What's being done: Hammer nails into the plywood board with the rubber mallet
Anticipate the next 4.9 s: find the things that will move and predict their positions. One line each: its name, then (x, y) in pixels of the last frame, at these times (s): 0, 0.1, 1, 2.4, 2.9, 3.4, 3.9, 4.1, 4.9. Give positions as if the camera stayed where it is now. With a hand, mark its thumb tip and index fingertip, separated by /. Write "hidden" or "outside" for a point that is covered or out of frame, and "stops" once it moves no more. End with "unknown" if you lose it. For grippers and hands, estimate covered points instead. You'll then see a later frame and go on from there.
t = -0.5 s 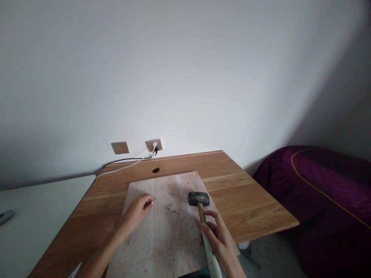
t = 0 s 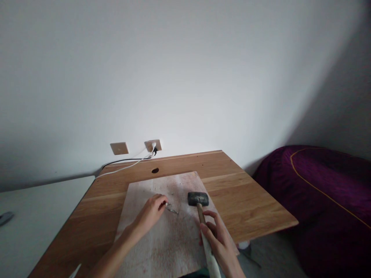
rubber mallet with wooden handle: (202, 219) (202, 219) (202, 219) (202, 219) (203, 216) (204, 215) (200, 219) (202, 210) (209, 186)
small metal nail: (167, 204) (171, 204) (167, 205) (179, 190) (188, 179) stops
left hand: (164, 206)/(168, 207) (167, 206)/(172, 208) (165, 205)/(169, 207) (180, 190)/(178, 191) (188, 181)/(189, 181) (187, 181)/(188, 179) (187, 182)/(189, 181) (186, 183)/(189, 182) (189, 183)/(188, 179)
right hand: (202, 222)/(202, 215) (202, 223)/(202, 215) (203, 221)/(202, 215) (203, 221)/(203, 215) (203, 217)/(205, 214) (202, 215)/(203, 215) (204, 237)/(199, 242) (209, 224)/(208, 230) (202, 202)/(210, 208)

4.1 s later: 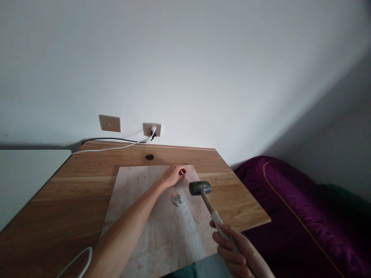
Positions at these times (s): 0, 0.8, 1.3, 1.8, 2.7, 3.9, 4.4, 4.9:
rubber mallet with wooden handle: (209, 206) (218, 183) (236, 167) (215, 172) (206, 182) (206, 190) stops
right hand: (221, 222)/(212, 227) (212, 198)/(213, 205) (227, 186)/(221, 188) (209, 187)/(211, 195) (203, 186)/(208, 195) (204, 195)/(204, 202) (203, 196)/(203, 204) (203, 196)/(206, 206)

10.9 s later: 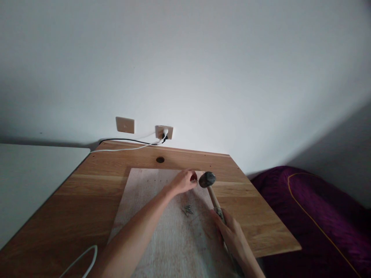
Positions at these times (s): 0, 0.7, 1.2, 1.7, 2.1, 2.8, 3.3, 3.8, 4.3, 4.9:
right hand: (212, 210)/(216, 225) (213, 208)/(217, 222) (209, 203)/(214, 215) (211, 203)/(216, 216) (208, 204)/(212, 215) (207, 204)/(209, 212) stops

